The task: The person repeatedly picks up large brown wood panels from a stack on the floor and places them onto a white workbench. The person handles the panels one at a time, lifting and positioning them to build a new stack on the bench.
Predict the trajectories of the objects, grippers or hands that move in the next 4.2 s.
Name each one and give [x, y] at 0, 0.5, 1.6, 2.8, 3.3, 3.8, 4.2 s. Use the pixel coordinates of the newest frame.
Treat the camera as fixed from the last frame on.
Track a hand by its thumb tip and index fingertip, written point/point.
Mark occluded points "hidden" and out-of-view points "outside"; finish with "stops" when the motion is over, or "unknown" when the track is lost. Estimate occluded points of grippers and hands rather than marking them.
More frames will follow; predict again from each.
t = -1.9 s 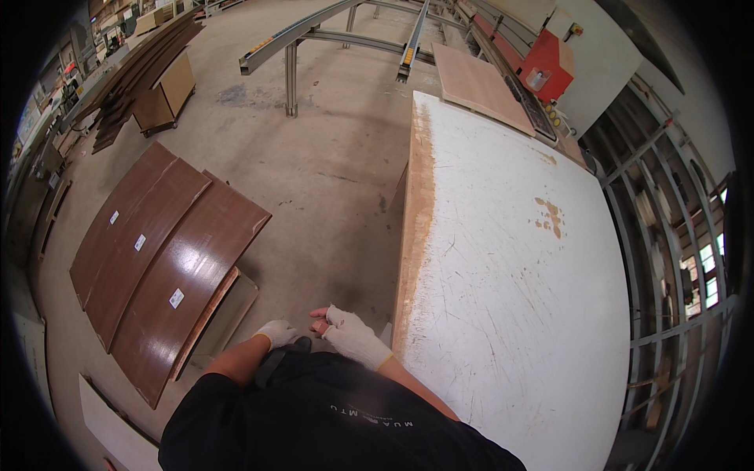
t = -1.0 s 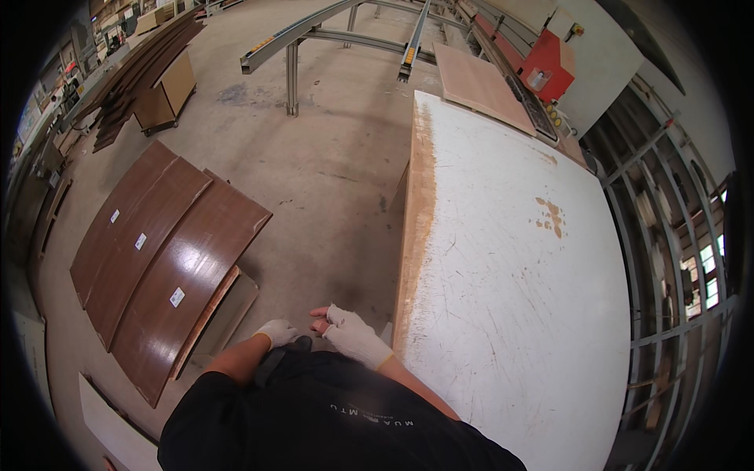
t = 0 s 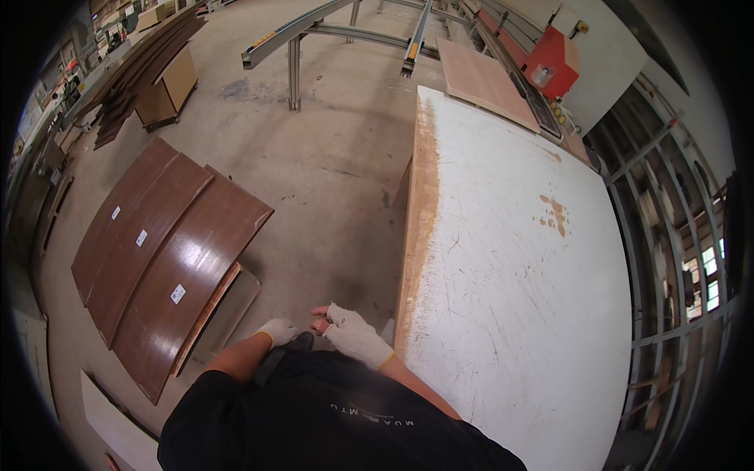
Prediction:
left hand: [299, 331]/[293, 333] [298, 331]/[293, 333] [295, 335]/[291, 334] [311, 324]/[305, 326] [312, 326]/[307, 327] [312, 324]/[307, 323] [316, 324]/[313, 325]
right hand: [315, 321]/[313, 313] [315, 322]/[314, 313] [316, 323]/[313, 314] [323, 334]/[315, 322] [325, 327]/[318, 314] [319, 329]/[314, 312] [319, 327]/[312, 314]

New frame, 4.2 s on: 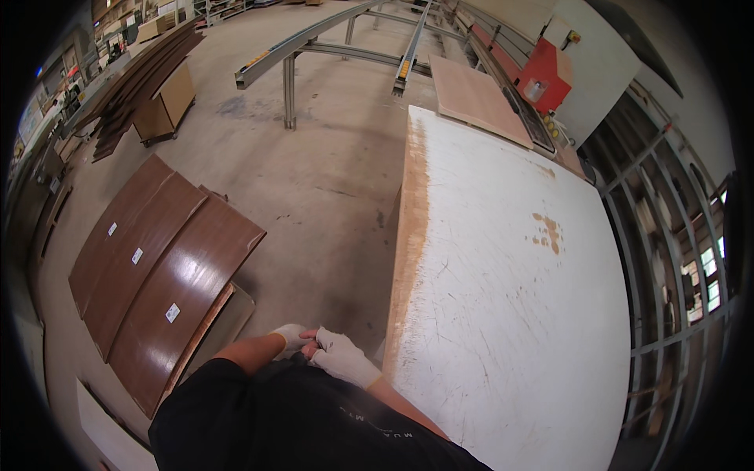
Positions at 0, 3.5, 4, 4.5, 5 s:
left hand: [310, 345]/[307, 345] [108, 281]/[21, 224] [387, 290]/[388, 269] [443, 279]/[441, 267] [444, 278]/[442, 266]
right hand: [309, 350]/[302, 337] [304, 350]/[299, 339] [308, 354]/[298, 340] [324, 360]/[323, 343] [325, 355]/[324, 351]

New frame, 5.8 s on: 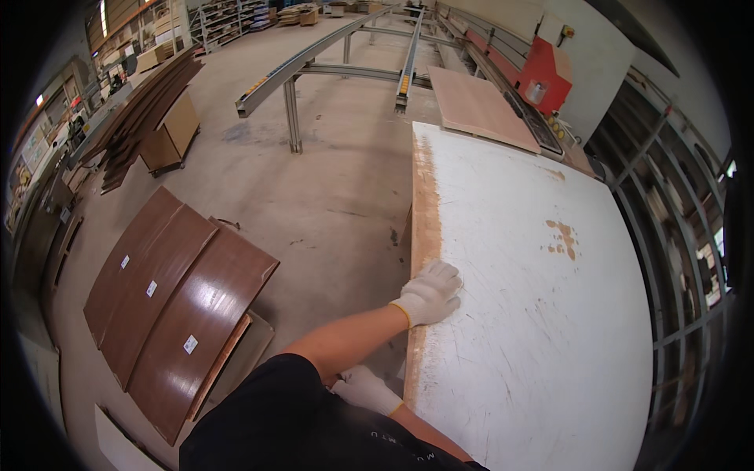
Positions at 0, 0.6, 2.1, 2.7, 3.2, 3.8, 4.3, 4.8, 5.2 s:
right hand: [332, 383]/[330, 380] [328, 380]/[326, 376] [328, 383]/[327, 376] [330, 380]/[330, 375] [345, 380]/[348, 381] [342, 388]/[341, 381] [331, 389]/[328, 381] stops

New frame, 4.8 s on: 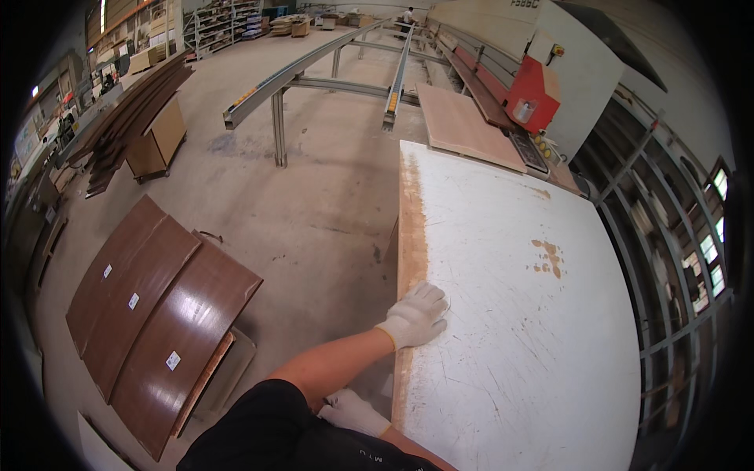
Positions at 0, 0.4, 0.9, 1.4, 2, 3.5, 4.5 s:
long brown wood panel: [477, 85] [477, 85] [477, 85] [477, 85] [477, 85] [477, 85] [561, 286]
left hand: [443, 321]/[441, 310] [443, 321]/[441, 309] [443, 320]/[438, 311] [442, 321]/[440, 309] [439, 321]/[438, 310] [455, 292]/[453, 279] [449, 289]/[444, 278]
right hand: [317, 408]/[311, 402] [318, 408]/[311, 401] [316, 406]/[309, 398] [314, 406]/[309, 400] [308, 405]/[303, 402] [306, 406]/[305, 403] [594, 349]/[600, 348]

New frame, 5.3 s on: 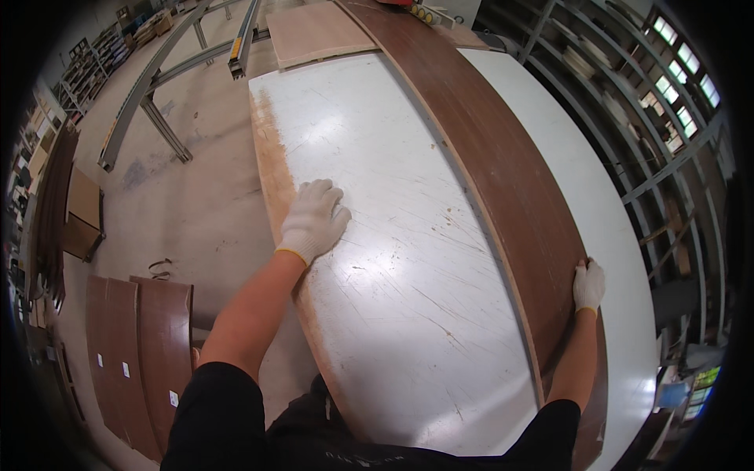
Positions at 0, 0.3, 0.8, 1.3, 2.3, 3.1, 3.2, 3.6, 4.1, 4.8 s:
long brown wood panel: [507, 171] [519, 212] [528, 265] [520, 300] [507, 321] outside outside outside outside hidden
left hand: [343, 211]/[338, 195] [342, 209]/[338, 195] [338, 206]/[332, 191] [335, 204]/[329, 189] [337, 204]/[329, 191] outside outside outside outside unknown
right hand: [582, 260]/[592, 258] [592, 304]/[599, 298] [592, 378]/[597, 372] [568, 467]/[570, 463] [550, 353]/[562, 353] outside outside outside outside unknown

